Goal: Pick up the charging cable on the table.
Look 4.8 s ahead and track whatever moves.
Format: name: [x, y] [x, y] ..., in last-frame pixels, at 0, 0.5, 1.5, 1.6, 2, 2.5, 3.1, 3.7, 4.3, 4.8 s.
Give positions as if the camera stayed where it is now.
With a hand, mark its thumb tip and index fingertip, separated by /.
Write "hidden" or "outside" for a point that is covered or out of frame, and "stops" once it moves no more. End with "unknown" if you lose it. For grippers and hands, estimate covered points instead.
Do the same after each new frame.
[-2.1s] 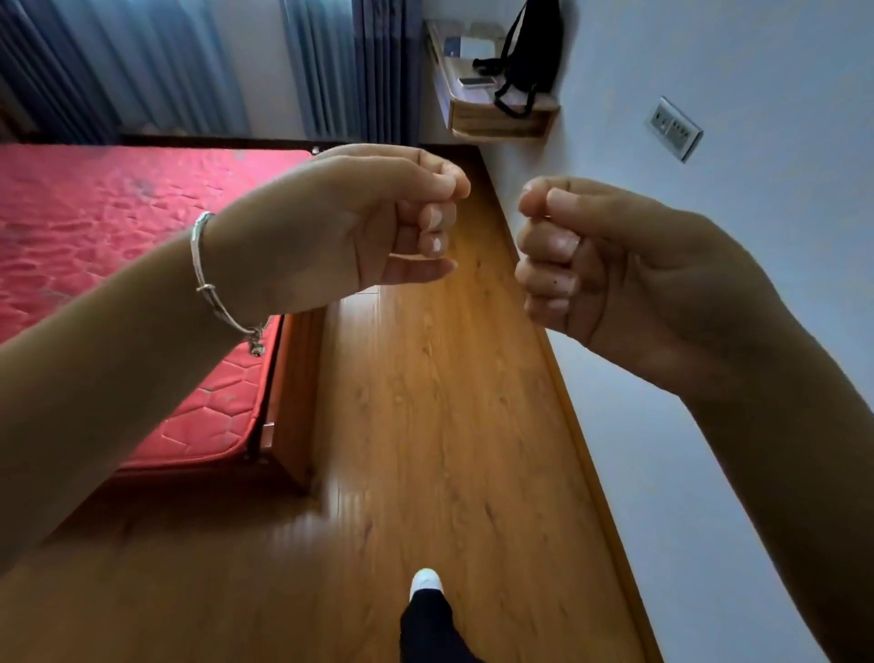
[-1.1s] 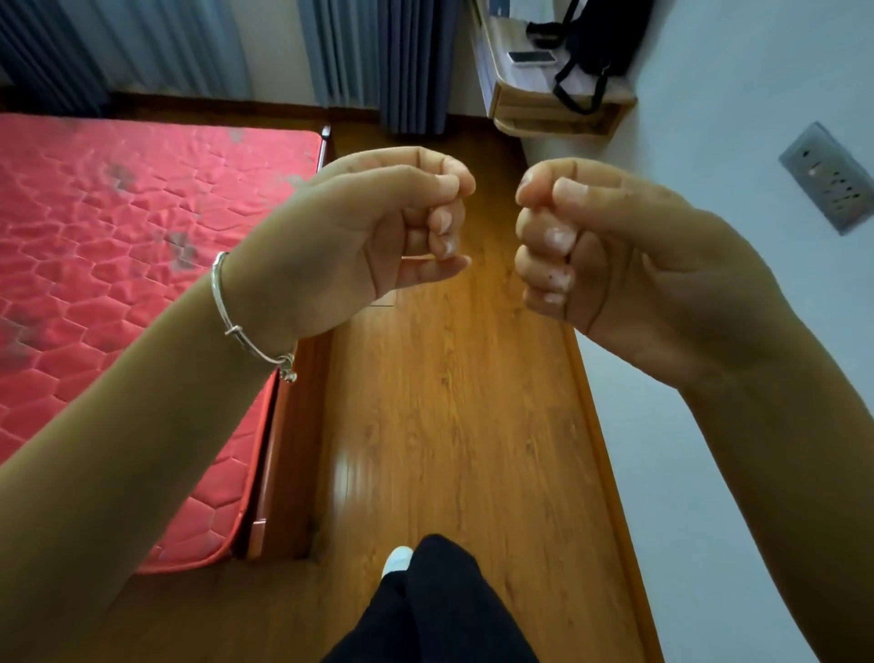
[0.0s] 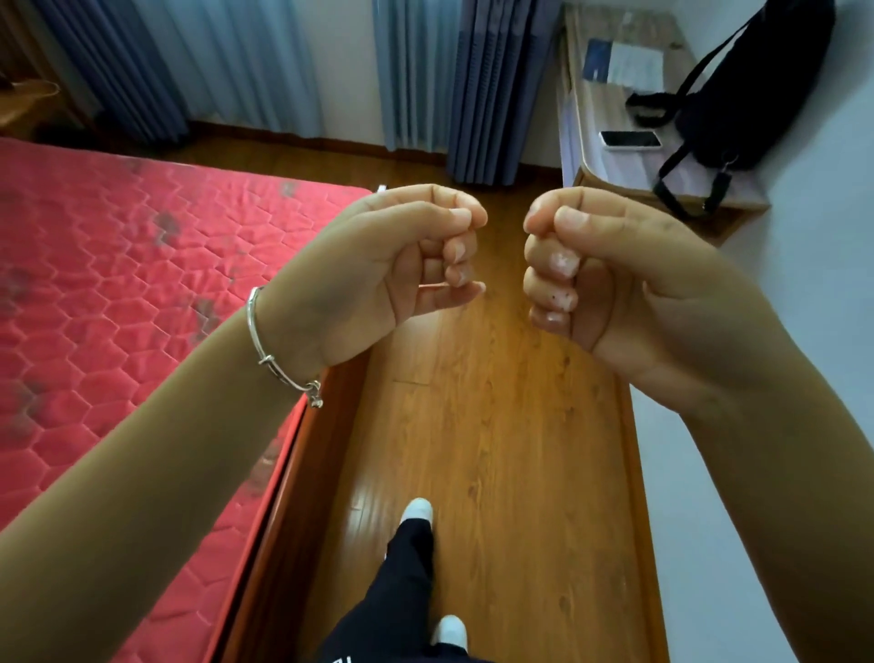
left hand: [472, 225]/[487, 228] [452, 94]/[460, 90] outside outside outside outside outside outside outside outside
right hand: [553, 220]/[524, 233] [498, 52]/[477, 53] outside outside outside outside outside outside outside outside

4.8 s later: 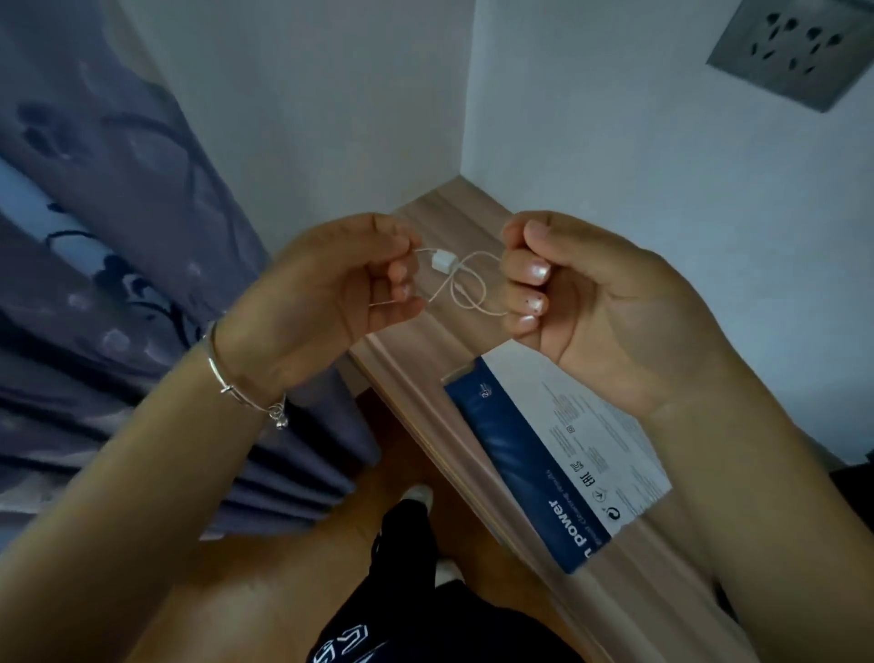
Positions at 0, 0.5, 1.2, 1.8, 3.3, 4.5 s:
white charging cable with plug: [453, 278] [453, 278] [453, 278] [453, 278] [459, 277] [497, 275]
left hand: [406, 241]/[416, 242] [453, 176]/[456, 171] [445, 236]/[451, 234] [422, 257]/[405, 270] [451, 281]/[451, 274] [515, 274]/[531, 281]
right hand: [519, 229]/[510, 239] [510, 153]/[499, 151] [513, 238]/[506, 232] [501, 291]/[497, 278] [496, 284]/[495, 279] [519, 311]/[503, 323]

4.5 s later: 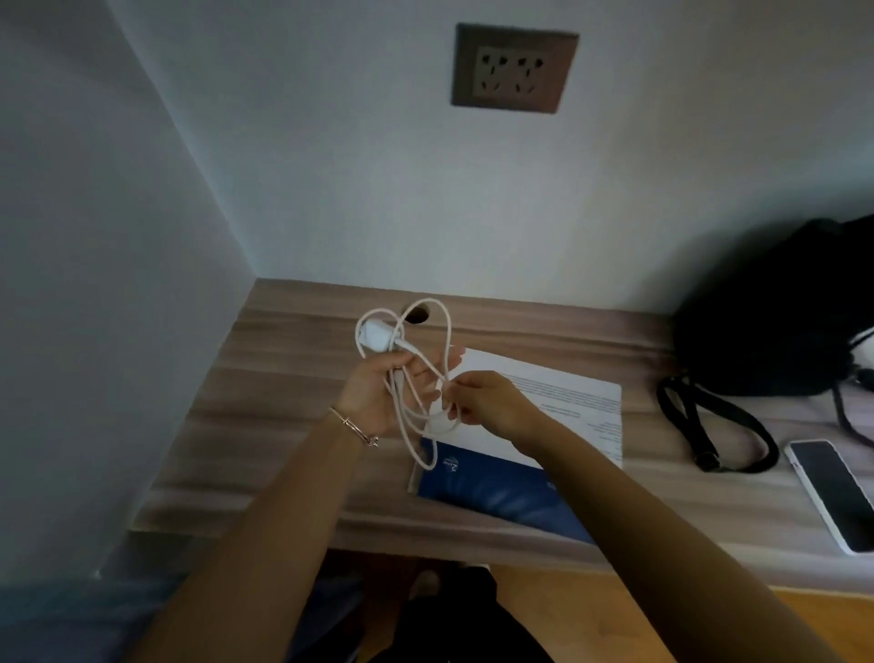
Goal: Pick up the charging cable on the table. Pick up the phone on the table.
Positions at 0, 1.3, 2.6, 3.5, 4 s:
white charging cable with plug: [406, 372] [806, 448] [795, 420] outside outside
smartphone in white case: [834, 493] [834, 493] [834, 489] outside hidden
left hand: [416, 357]/[441, 357] [747, 420]/[772, 426] [763, 420]/[785, 422] outside outside
right hand: [448, 388]/[443, 409] [850, 486]/[814, 483] [844, 476]/[854, 490] outside unknown

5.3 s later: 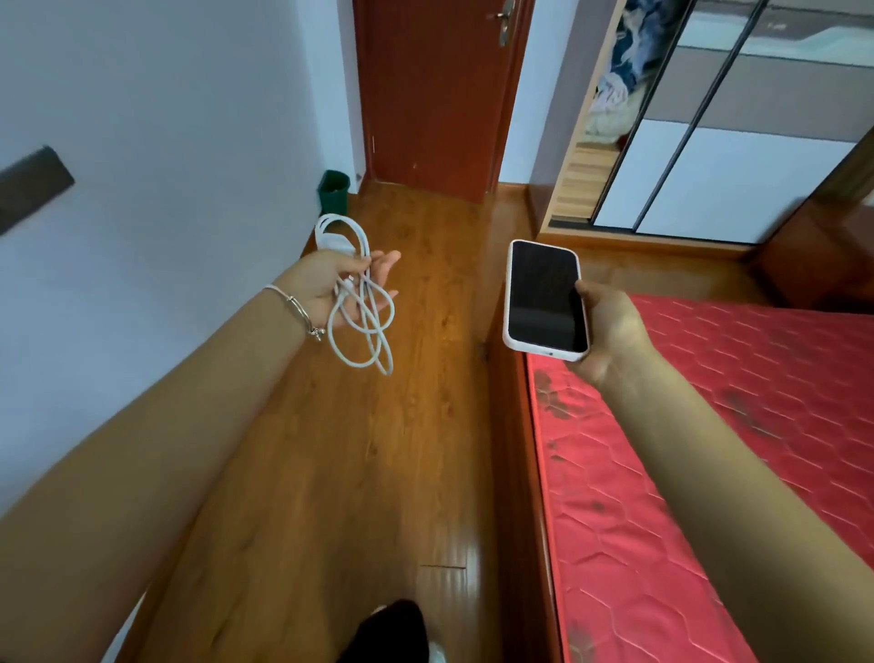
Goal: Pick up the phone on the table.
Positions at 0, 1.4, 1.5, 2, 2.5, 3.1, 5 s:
white charging cable with plug: [355, 291] [419, 137] [418, 131] [384, 114] [368, 71] [378, 56] [497, 50]
smartphone in white case: [546, 299] [501, 138] [497, 133] [454, 97] [427, 72] [427, 49] [523, 50]
left hand: [376, 263]/[387, 254] [431, 119]/[435, 119] [431, 114]/[436, 113] [392, 100]/[397, 99] [377, 59]/[382, 54] [385, 46]/[389, 42] [507, 49]/[512, 46]
right hand: [567, 286]/[541, 283] [509, 131]/[502, 137] [506, 126]/[500, 133] [461, 94]/[458, 96] [433, 67]/[430, 72] [433, 45]/[429, 48] [531, 52]/[529, 57]

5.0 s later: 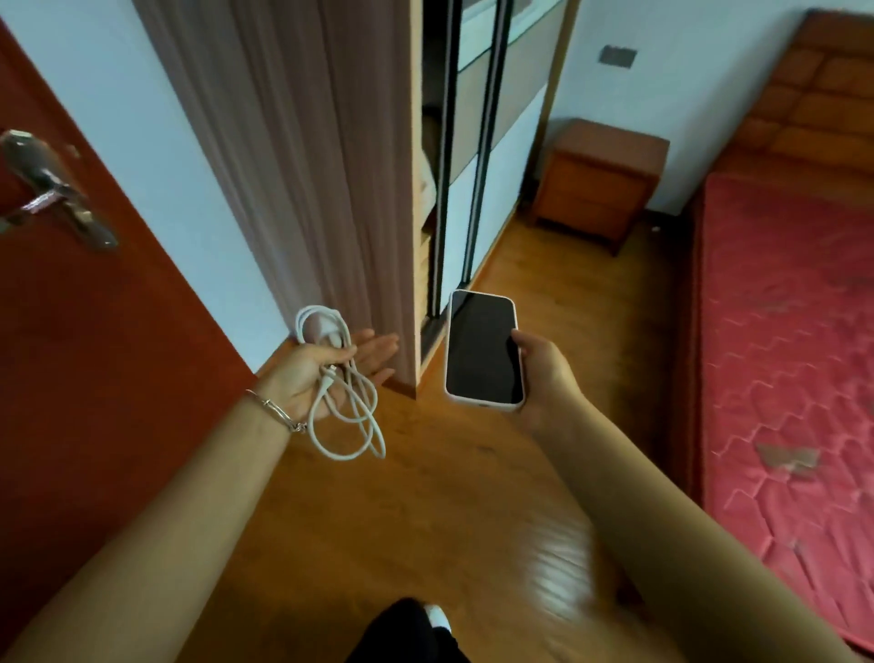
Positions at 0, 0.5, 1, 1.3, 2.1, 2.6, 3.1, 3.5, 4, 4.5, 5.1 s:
white charging cable with plug: [339, 380] [422, 310] [489, 304] [539, 282] [545, 214] [575, 178] [592, 150] [587, 123] [590, 81] [601, 75] [613, 62]
smartphone in white case: [483, 349] [552, 335] [613, 354] [663, 317] [640, 220] [658, 194] [668, 153] [658, 134] [651, 97] [656, 87] [665, 68]
left hand: [361, 352]/[377, 338] [447, 293]/[458, 281] [515, 295]/[522, 282] [561, 273]/[569, 257] [559, 205]/[565, 192] [588, 170]/[597, 160] [604, 139]/[612, 132] [598, 115]/[606, 108] [601, 70]/[608, 66] [612, 65]/[619, 62] [623, 51]/[628, 50]
right hand: [509, 336]/[489, 341] [577, 328]/[559, 328] [639, 346]/[621, 345] [690, 310]/[673, 308] [660, 210]/[644, 216] [674, 184]/[661, 191] [683, 144]/[672, 152] [672, 125]/[662, 133] [663, 89]/[653, 98] [669, 79]/[659, 87] [676, 60]/[666, 66]

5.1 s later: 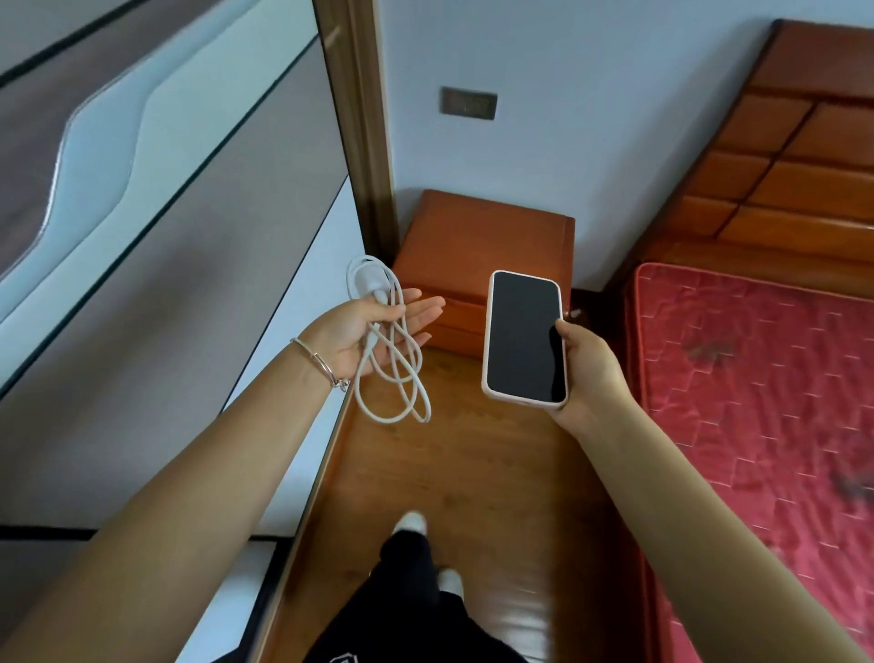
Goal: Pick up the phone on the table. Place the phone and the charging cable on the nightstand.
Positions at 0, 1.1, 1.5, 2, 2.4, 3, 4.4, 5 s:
white charging cable with plug: [388, 339] [420, 168] [453, 129] [459, 110] [469, 126] [468, 208] [467, 239] [478, 235]
smartphone in white case: [526, 339] [513, 166] [532, 128] [529, 117] [537, 137] [514, 224] stops
left hand: [409, 306]/[425, 293] [436, 151]/[446, 141] [467, 114]/[474, 103] [471, 101]/[479, 90] [481, 122]/[489, 112] [475, 207]/[483, 198] [474, 235]/[479, 229] [480, 232]/[482, 227]
right hand: [550, 327]/[528, 325] [530, 160]/[517, 167] [550, 124]/[536, 129] [546, 121]/[535, 121] [550, 140]/[540, 147] [522, 227]/[518, 236] [527, 248]/[526, 244] [492, 246]/[492, 247]

